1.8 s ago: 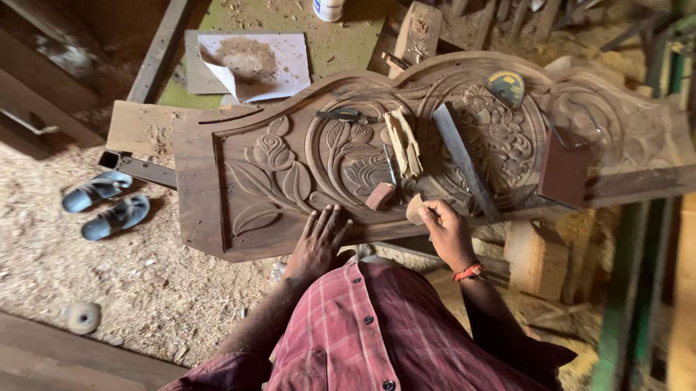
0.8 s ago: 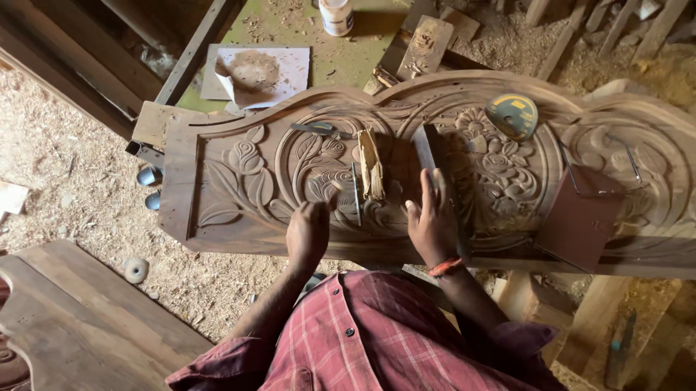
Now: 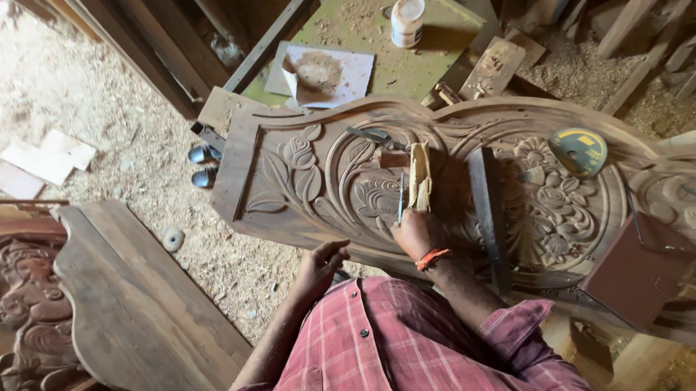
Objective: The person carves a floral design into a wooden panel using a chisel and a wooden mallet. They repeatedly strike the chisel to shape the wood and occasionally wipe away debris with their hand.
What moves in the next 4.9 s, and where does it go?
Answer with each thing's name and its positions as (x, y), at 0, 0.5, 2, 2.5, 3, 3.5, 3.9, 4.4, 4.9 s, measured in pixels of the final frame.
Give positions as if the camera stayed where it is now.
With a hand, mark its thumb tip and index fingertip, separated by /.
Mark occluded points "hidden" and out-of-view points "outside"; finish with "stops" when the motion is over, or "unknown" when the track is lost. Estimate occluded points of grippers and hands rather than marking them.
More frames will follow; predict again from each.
dark flat wooden mallet: (488, 217) (488, 217) (490, 157) (345, 137) (277, 102) (292, 117) (291, 104) (313, 88) (314, 114)
thin steel carving chisel: (400, 200) (372, 215) (276, 134) (279, 136) (276, 135) (284, 139) (284, 134) (293, 134) (293, 136)
left hand: (344, 254)/(347, 243) (308, 225)/(318, 217) (275, 150)/(265, 130) (278, 149)/(267, 142) (276, 149)/(266, 139) (278, 149)/(269, 139) (279, 149)/(270, 143) (287, 149)/(281, 145) (285, 150)/(280, 143)
right hand: (395, 223)/(405, 226) (370, 232)/(375, 239) (434, 185)/(452, 177) (321, 173)/(328, 147) (284, 129)/(251, 85) (297, 136)/(267, 93) (295, 133)/(266, 86) (308, 126)/(297, 78) (312, 143)/(297, 99)

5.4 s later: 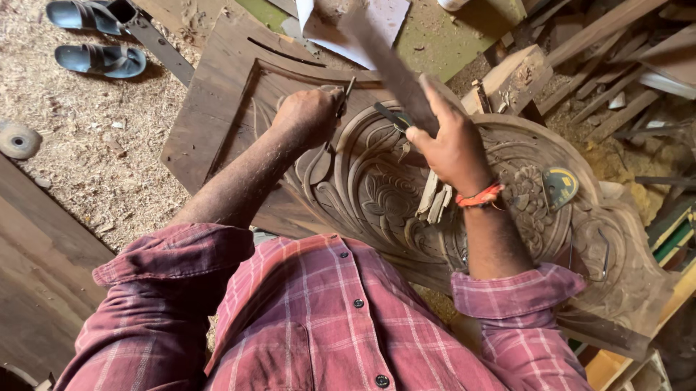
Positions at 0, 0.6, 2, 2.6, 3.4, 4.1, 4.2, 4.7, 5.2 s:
dark flat wooden mallet: (394, 76) (386, 93) (393, 105) (421, 94) (387, 115) (386, 120) (401, 121) (441, 103) (383, 124)
thin steel carving chisel: (345, 99) (351, 108) (353, 112) (353, 114) (352, 119) stops
left hand: (335, 114)/(331, 108) (338, 112)/(338, 109) (342, 117)/(339, 116) (342, 123)/(339, 120) (343, 124)/(337, 124) (335, 125)/(334, 125) (336, 125)/(334, 124) (334, 126)/(331, 125) (334, 131)/(331, 125)
right hand: (409, 133)/(425, 79) (404, 143)/(415, 88) (408, 162)/(424, 114) (407, 155)/(429, 123) (403, 167)/(423, 129) (405, 169)/(427, 129) (400, 170)/(420, 133) (413, 157)/(449, 128) (397, 173)/(415, 139)

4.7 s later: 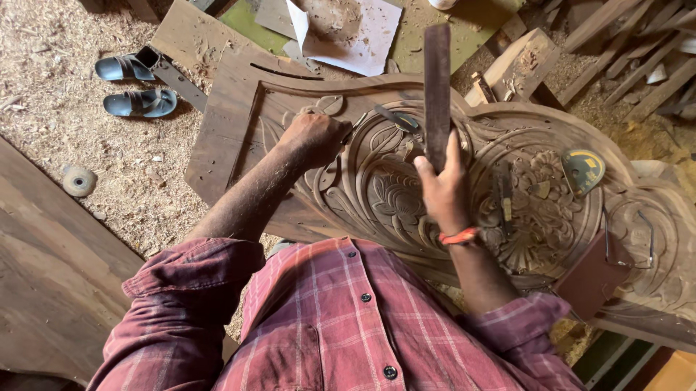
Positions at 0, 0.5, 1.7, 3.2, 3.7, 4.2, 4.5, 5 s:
dark flat wooden mallet: (437, 100) (385, 129) (404, 117) (408, 97) (380, 128) (399, 93) (391, 98) (368, 122)
thin steel carving chisel: (353, 128) (352, 131) (346, 132) (340, 135) (335, 137) (337, 133) (334, 136) (329, 140)
left hand: (340, 138)/(337, 138) (341, 143)/(338, 139) (336, 144)/(334, 140) (336, 148)/(329, 144) (334, 150)/(328, 140) (334, 149)/(327, 142) (331, 149)/(327, 140) (327, 150)/(322, 143)
right hand: (418, 157)/(449, 123) (406, 175)/(419, 139) (406, 167)/(428, 131) (410, 157)/(421, 125) (405, 173)/(406, 128) (407, 149)/(423, 106) (405, 150)/(416, 103) (403, 160)/(399, 108)

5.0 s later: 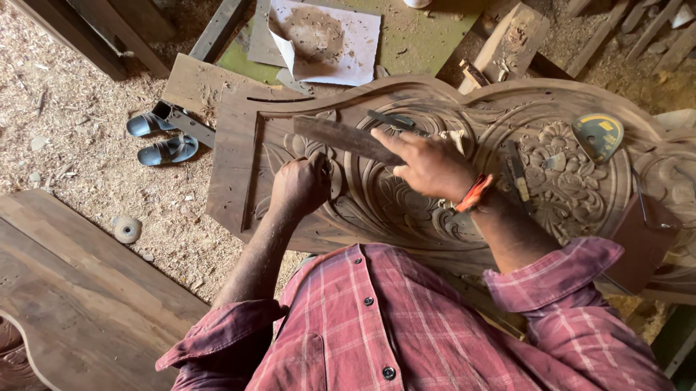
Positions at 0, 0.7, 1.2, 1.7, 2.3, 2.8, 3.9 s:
dark flat wooden mallet: (351, 140) (347, 160) (338, 169) (349, 164) (417, 162) (411, 148) (357, 116)
thin steel carving chisel: (324, 163) (314, 181) (307, 182) (305, 179) (306, 140) (326, 128) (334, 128)
left hand: (324, 172)/(318, 167) (322, 183)/(317, 183) (322, 188)/(317, 188) (324, 193)/(317, 191) (318, 145)/(312, 144) (331, 144)/(323, 138) (333, 142)/(323, 134)
right hand: (394, 169)/(379, 120) (392, 188)/(369, 148) (391, 195)/(369, 164) (396, 201)/(385, 157) (419, 208)/(423, 193) (416, 195)/(420, 172) (392, 154)/(392, 102)

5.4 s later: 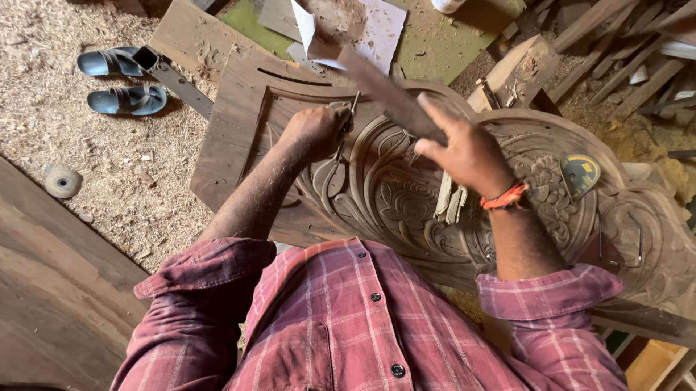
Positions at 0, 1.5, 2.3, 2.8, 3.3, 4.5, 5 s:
dark flat wooden mallet: (394, 98) (428, 81) (425, 103) (399, 120) (432, 94) (389, 124) (401, 118)
thin steel carving chisel: (351, 113) (356, 115) (358, 120) (357, 124) (359, 123) (352, 130) (349, 128)
left hand: (345, 124)/(338, 122) (349, 133)/(343, 128) (350, 138)/(343, 131) (348, 138)/(342, 133) (347, 140)/(342, 134) (345, 143)/(337, 136) (345, 141)/(336, 139)
right hand: (413, 144)/(424, 92) (425, 142)/(451, 98) (420, 156)/(438, 115) (417, 171)/(430, 128) (424, 159)/(450, 120) (411, 168)/(431, 122) (413, 167)/(429, 125)

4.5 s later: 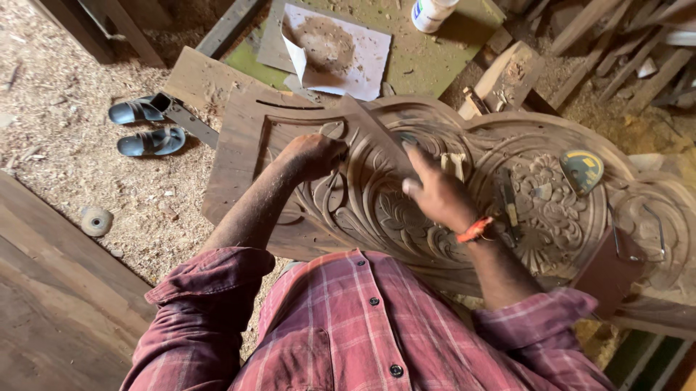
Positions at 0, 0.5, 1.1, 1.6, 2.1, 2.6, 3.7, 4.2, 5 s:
dark flat wooden mallet: (381, 139) (392, 132) (373, 138) (396, 118) (398, 137) (380, 136) (380, 127) (383, 114) (358, 140)
thin steel carving chisel: (348, 148) (345, 146) (341, 149) (340, 148) (340, 147) (336, 151) (333, 152) (330, 155) (324, 164)
left hand: (342, 161)/(335, 155) (342, 159)/(334, 158) (341, 162)/(331, 158) (337, 160)/(330, 158) (335, 162)/(328, 159) (333, 160)/(327, 157) (330, 164)/(325, 161) (329, 166)/(322, 167) (330, 169)/(320, 168)
right hand: (407, 179)/(421, 133) (408, 178)/(419, 136) (404, 178)/(410, 136) (412, 170)/(421, 129) (401, 174)/(407, 130) (405, 177)/(405, 142) (411, 171)/(408, 129) (407, 165)/(403, 121) (401, 174)/(385, 128)

